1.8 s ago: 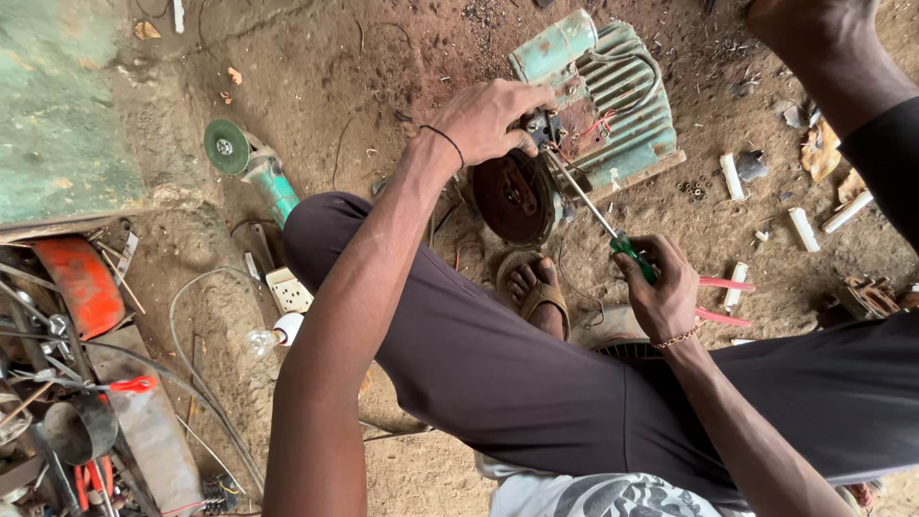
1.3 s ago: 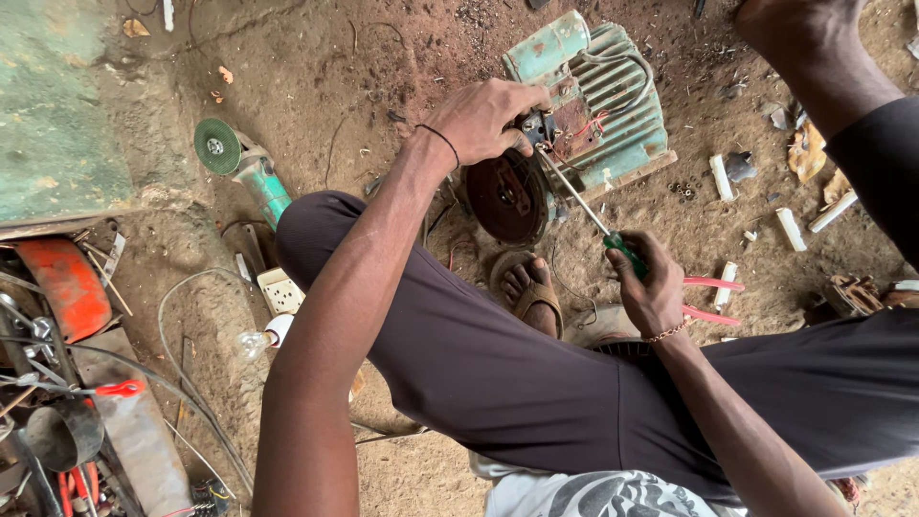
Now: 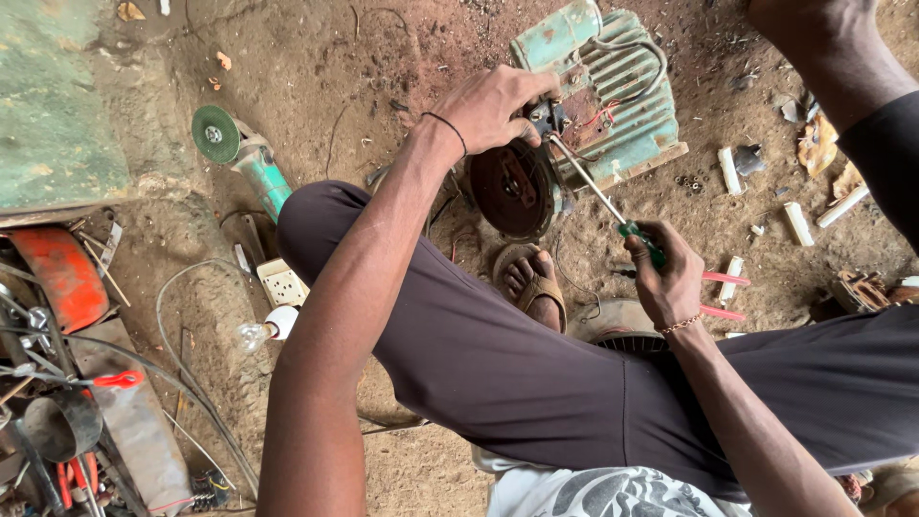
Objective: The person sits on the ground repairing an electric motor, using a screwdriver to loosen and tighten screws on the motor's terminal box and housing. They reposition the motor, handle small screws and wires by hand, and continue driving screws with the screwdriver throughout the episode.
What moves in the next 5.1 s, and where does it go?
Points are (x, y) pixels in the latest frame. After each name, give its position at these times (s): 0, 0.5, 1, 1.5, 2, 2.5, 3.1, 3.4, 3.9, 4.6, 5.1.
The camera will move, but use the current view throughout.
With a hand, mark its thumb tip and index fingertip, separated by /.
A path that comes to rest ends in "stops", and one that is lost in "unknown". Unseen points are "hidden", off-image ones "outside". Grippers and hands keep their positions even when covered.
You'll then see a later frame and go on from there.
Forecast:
green-handled screwdriver: (610, 207) (612, 210) (607, 208) (595, 200) (616, 198) (601, 221) (580, 216) (574, 209) (576, 202) stops
left hand: (539, 142)/(550, 90) (539, 141)/(550, 90) (541, 140)/(552, 91) (529, 125)/(551, 90) (537, 139)/(550, 93) (537, 142)/(556, 82) (536, 137)/(551, 88) (535, 132)/(555, 88) (538, 138)/(558, 92) (532, 138)/(553, 88) (541, 150)/(551, 75)
right hand: (630, 235)/(635, 229) (630, 237)/(637, 228) (626, 235)/(634, 227) (612, 231)/(618, 220) (632, 239)/(636, 231) (616, 257)/(625, 248) (598, 252)/(601, 245) (583, 236)/(579, 228) (605, 220)/(571, 231) (588, 240)/(604, 226) (586, 230)/(595, 214)

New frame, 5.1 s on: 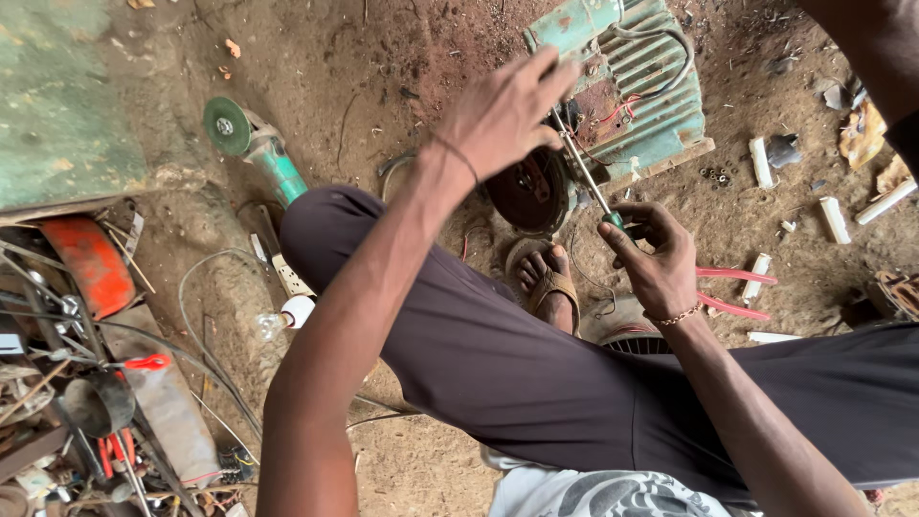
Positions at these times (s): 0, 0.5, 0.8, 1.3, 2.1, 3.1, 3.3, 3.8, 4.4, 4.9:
green-handled screwdriver: (597, 195) (604, 203) (605, 205) (706, 174) (569, 84) (554, 89) (537, 69) (591, 128) (583, 121) (583, 159)
left hand: (557, 143)/(568, 62) (549, 132)/(552, 127) (554, 138)/(552, 130) (547, 117)/(560, 98) (551, 145)/(566, 119) (556, 149)/(559, 124) (597, 125)/(599, 106) (559, 131)/(565, 74) (539, 118)/(573, 81) (554, 116)/(569, 90)
right hand: (602, 228)/(613, 210) (609, 232)/(618, 214) (622, 242)/(627, 210) (662, 200)/(675, 192) (582, 116)/(572, 93) (565, 130)/(556, 93) (571, 132)/(561, 97) (574, 153)/(583, 130) (573, 145)/(584, 134) (589, 175)/(586, 157)

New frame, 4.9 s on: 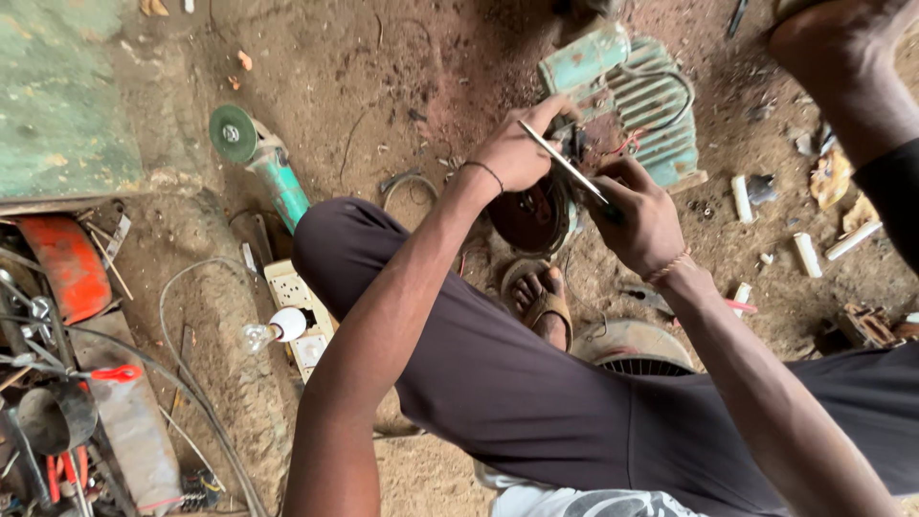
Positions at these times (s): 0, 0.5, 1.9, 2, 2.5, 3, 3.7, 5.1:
green-handled screwdriver: (586, 184) (656, 212) (641, 207) (640, 206) (633, 219) (639, 204) (631, 151) (637, 217)
small black terminal block: (566, 139) (576, 142) (576, 143) (579, 145) (585, 148) (565, 161) (570, 155) (581, 148)
left hand: (559, 144)/(573, 121) (547, 136)/(580, 120) (562, 131)/(587, 128) (566, 132)/(591, 130) (583, 158)/(600, 133) (561, 174)/(604, 143) (551, 151)/(593, 138) (550, 153)/(604, 137)
right hand: (591, 200)/(589, 183) (665, 253)/(674, 217) (659, 226)/(657, 215) (657, 225)/(657, 218) (653, 235)/(648, 249) (608, 214)/(610, 196) (579, 169)/(589, 171) (655, 240)/(649, 225)

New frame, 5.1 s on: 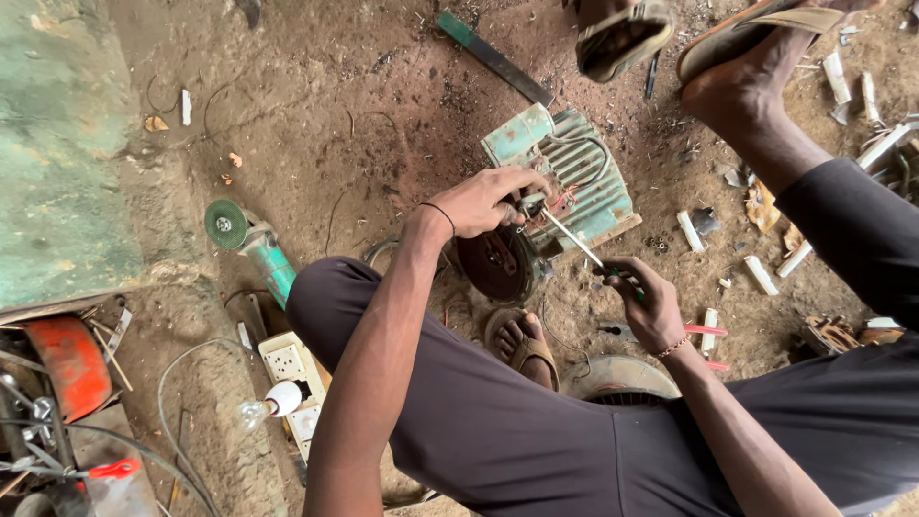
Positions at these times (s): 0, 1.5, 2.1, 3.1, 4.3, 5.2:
green-handled screwdriver: (595, 258) (646, 255) (582, 196) (577, 198) (569, 204) (572, 211)
left hand: (504, 212)/(548, 194) (529, 208)/(536, 184) (537, 203)/(532, 192) (533, 208)/(519, 205) (539, 205)/(541, 174) (541, 204)/(544, 184)
right hand: (614, 277)/(607, 264) (627, 273)/(625, 274) (553, 216)/(572, 209) (544, 209)/(562, 207) (541, 216)/(556, 204) (552, 211)/(564, 200)

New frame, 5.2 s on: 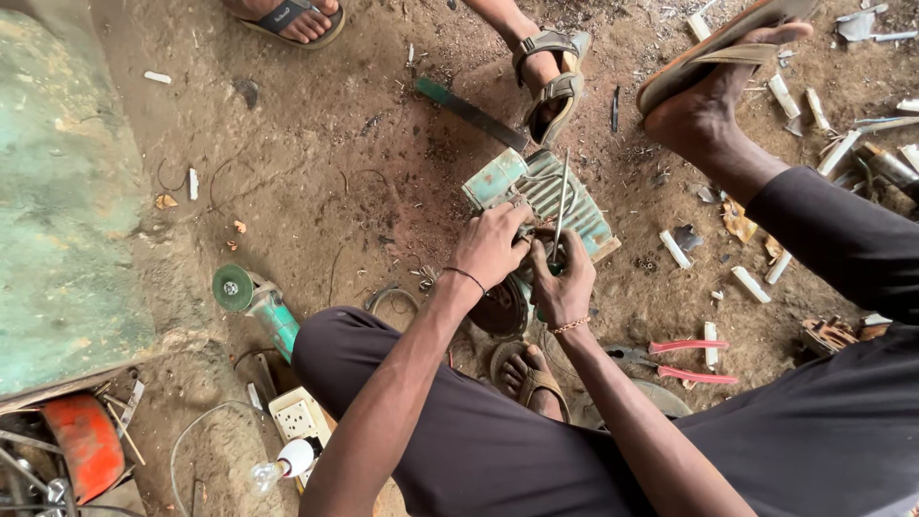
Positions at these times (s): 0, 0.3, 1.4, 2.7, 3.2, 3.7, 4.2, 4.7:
green-handled screwdriver: (556, 241) (570, 243) (558, 247) (574, 262) (591, 298) (587, 286) (574, 285) (573, 282)
small black terminal block: (526, 236) (533, 240) (517, 243) (495, 235) (514, 227) stops
left hand: (526, 237)/(526, 219) (529, 246)/(530, 224) (530, 263)/(533, 230) (502, 227)/(498, 214) (527, 226)/(527, 215) (528, 231)/(531, 222) (527, 229)/(523, 217) (522, 227)/(519, 215)
right hand: (536, 243)/(547, 232) (543, 243)/(554, 242) (533, 241)/(532, 236) (546, 264)/(554, 255) (609, 326)/(607, 303) (603, 299)/(598, 287) (580, 299)/(587, 306) (580, 297)/(586, 294)

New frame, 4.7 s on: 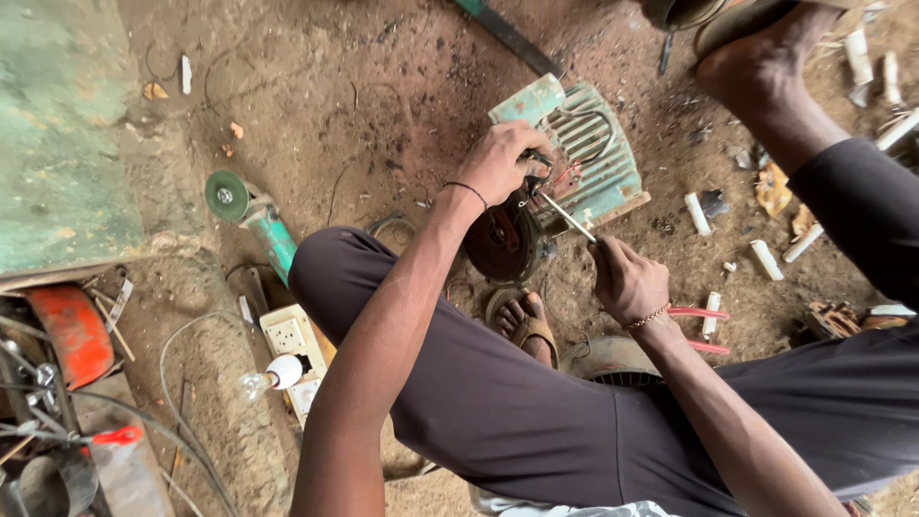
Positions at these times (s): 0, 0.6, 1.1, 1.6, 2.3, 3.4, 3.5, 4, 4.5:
green-handled screwdriver: (587, 234) (595, 227) (596, 226) (601, 228) (605, 223) (575, 256) (571, 250) (607, 244) (605, 231)
small black terminal block: (536, 168) (540, 172) (534, 171) (554, 182) (545, 181) (528, 183) (520, 179) (527, 175) (534, 171)
right hand: (593, 251)/(599, 249) (601, 237)/(603, 233) (604, 231)/(610, 230) (610, 244)/(610, 237) (620, 241)/(614, 233) (571, 255)/(565, 271) (575, 257)/(561, 267) (610, 258)/(611, 242) (618, 246)/(616, 237)

